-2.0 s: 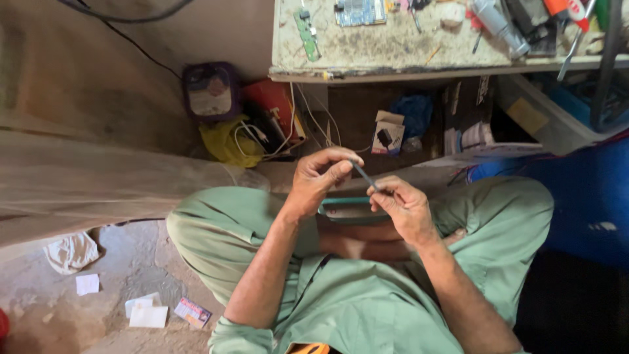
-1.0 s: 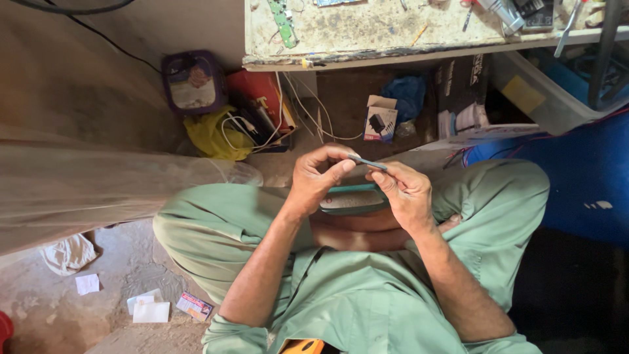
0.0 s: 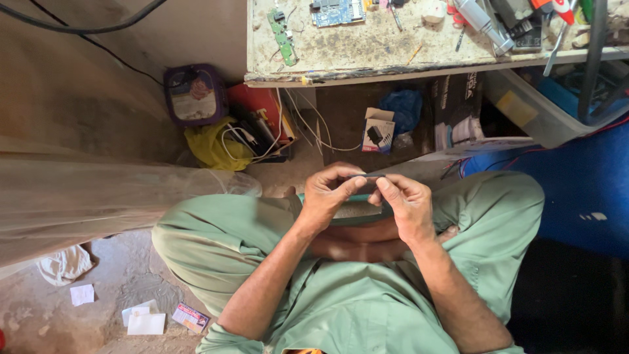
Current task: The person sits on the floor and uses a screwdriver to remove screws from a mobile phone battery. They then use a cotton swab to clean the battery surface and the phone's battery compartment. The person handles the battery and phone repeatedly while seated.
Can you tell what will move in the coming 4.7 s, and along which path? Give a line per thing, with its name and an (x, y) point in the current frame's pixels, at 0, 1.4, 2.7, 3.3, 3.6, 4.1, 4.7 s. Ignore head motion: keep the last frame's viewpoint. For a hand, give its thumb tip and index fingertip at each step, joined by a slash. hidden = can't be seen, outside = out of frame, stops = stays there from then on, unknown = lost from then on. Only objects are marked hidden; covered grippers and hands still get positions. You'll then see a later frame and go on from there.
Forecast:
thin black stick: (370, 177) hidden outside stops
blue circuit board: (337, 12) (337, 12) (336, 37) (341, 41) (342, 41) (338, 43) (342, 48)
left hand: (360, 182)/(361, 176) (355, 182)/(355, 173) (334, 64)/outside (337, 68)/outside (337, 67)/outside (342, 66)/outside (342, 56)/outside
right hand: (382, 183)/(372, 182) outside (439, 24)/(456, 8) (401, 20)/(405, 6) (395, 12)/outside (408, 24)/(393, 12) (409, 20)/(396, 9)

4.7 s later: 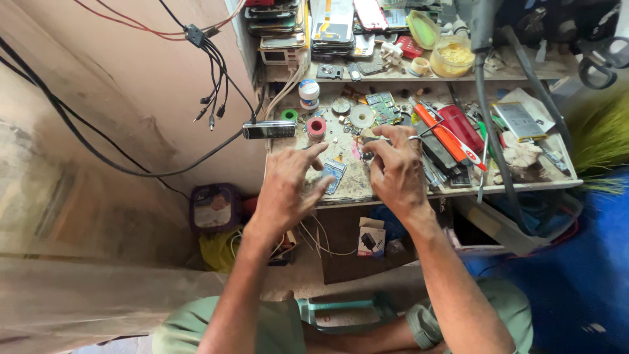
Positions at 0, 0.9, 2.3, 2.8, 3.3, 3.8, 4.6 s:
blue circuit board: (332, 176) (344, 163) (340, 170) (340, 171) (341, 174) (338, 168) (338, 168)
left hand: (332, 183)/(328, 146) (333, 177)/(340, 149) (323, 182)/(318, 133) (323, 181)/(316, 132) (326, 184)/(318, 134) (245, 197)/(243, 186) (271, 207)/(267, 196)
right hand: (379, 157)/(369, 151) (380, 155)/(372, 148) (376, 151)/(369, 144) (376, 150)/(370, 144) (374, 147)/(374, 136) (370, 152)/(366, 144) (409, 141)/(410, 135)

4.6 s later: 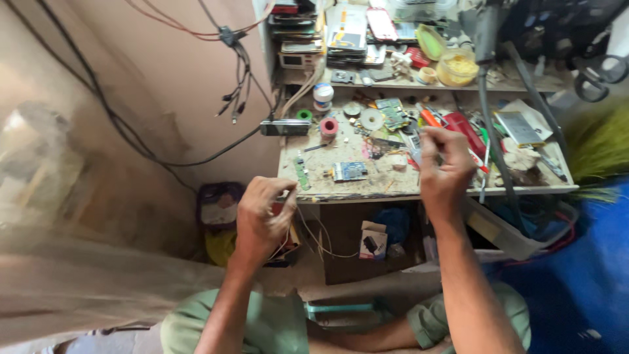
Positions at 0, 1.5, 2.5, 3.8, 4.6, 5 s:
red and black mobile phone: (408, 64) (408, 64) (408, 64) (414, 67) (441, 7) (479, 14)
gray-handled screwdriver: (414, 149) (506, 129) (492, 128) hidden hidden outside
left hand: (293, 194)/(291, 183) (348, 167)/(352, 145) (348, 168)/(353, 150) (350, 167)/(351, 150) (351, 166)/(350, 151) (355, 171)/(352, 148)
right hand: (427, 139)/(429, 134) (497, 137)/(502, 135) (463, 143)/(492, 138) (438, 64)/(441, 63) (457, 6)/(468, 2) (538, 2)/(537, 15)

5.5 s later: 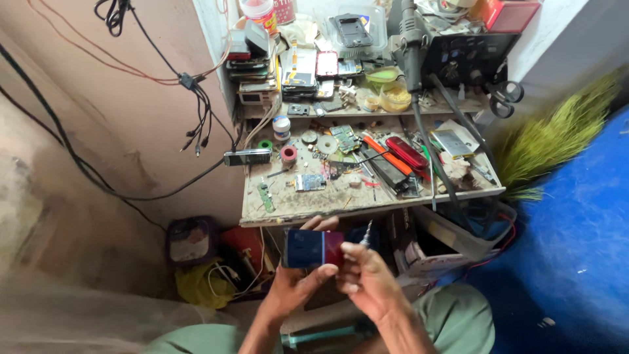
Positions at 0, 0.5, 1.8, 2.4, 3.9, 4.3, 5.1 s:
red and black mobile phone: (314, 250) (310, 253) (326, 257) (320, 262) (299, 264) (322, 262) (329, 286)
gray-handled screwdriver: (366, 241) (365, 293) (377, 300) (364, 307) (391, 184) (365, 288) (383, 306)
left hand: (333, 268)/(315, 219) (316, 255)/(320, 237) (337, 262)/(329, 246) (334, 264)/(319, 247) (289, 262)/(310, 230) (309, 259)/(335, 242) (326, 298)/(344, 284)
right hand: (350, 243)/(354, 255) (340, 289)/(334, 282) (355, 292)/(352, 276) (354, 287)/(353, 278) (370, 176)/(369, 174) (348, 289)/(346, 296) (365, 306)/(363, 315)

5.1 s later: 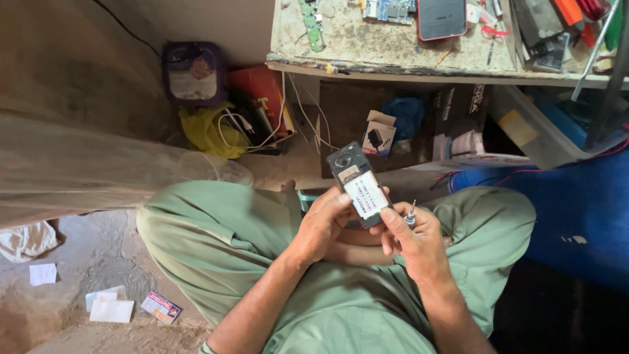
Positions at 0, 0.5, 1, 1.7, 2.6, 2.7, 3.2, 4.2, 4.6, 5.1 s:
red and black mobile phone: (360, 185) (363, 185) (365, 186) (366, 185) (373, 224) (371, 222) (369, 214) (365, 209) (364, 211) (353, 207)
gray-handled screwdriver: (410, 219) (412, 222) (413, 221) (416, 202) (419, 196) (418, 194) (418, 193) (404, 199) (405, 201) (385, 203)
left hand: (350, 197)/(373, 185) (359, 205)/(374, 185) (360, 207)/(375, 186) (360, 199)/(373, 197) (375, 207)/(393, 207) (369, 202)/(389, 201) (363, 194)/(386, 189) (351, 188)/(374, 173) (347, 185)/(378, 175) (337, 186)/(358, 161)
right hand: (390, 214)/(383, 221) (390, 215)/(385, 222) (393, 214)/(387, 227) (403, 200)/(392, 206) (399, 198)/(393, 189) (401, 202)/(394, 187) (402, 199)/(396, 180) (384, 204)/(379, 190) (384, 209)/(381, 190) (380, 212)/(384, 189)

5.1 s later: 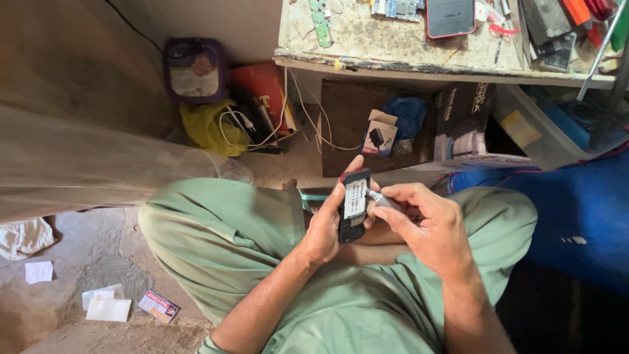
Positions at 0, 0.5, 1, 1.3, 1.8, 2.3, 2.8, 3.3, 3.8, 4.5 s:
red and black mobile phone: (354, 206) (348, 199) (352, 196) (351, 194) (347, 194) (347, 193) (346, 194) (344, 200) stops
gray-handled screwdriver: (386, 202) (380, 194) (384, 193) (381, 193) (377, 193) (381, 189) (384, 191) (400, 179) (475, 31) hidden
left hand: (337, 184)/(359, 159) (339, 186)/(352, 158) (347, 187)/(358, 162) (344, 186)/(355, 161) (341, 187)/(351, 163) (342, 185)/(352, 160) (341, 183)/(351, 159) (336, 181)/(350, 160) (329, 180)/(345, 160) (326, 179)/(347, 160)
right hand: (380, 211)/(385, 188) (371, 200)/(373, 181) (373, 197)/(377, 182) (367, 197)/(372, 180) (367, 197)/(367, 178) (367, 196)/(369, 173) (369, 193)/(370, 178) (386, 179)/(389, 164) (460, 33)/(457, 22) (452, 17)/(453, 4)

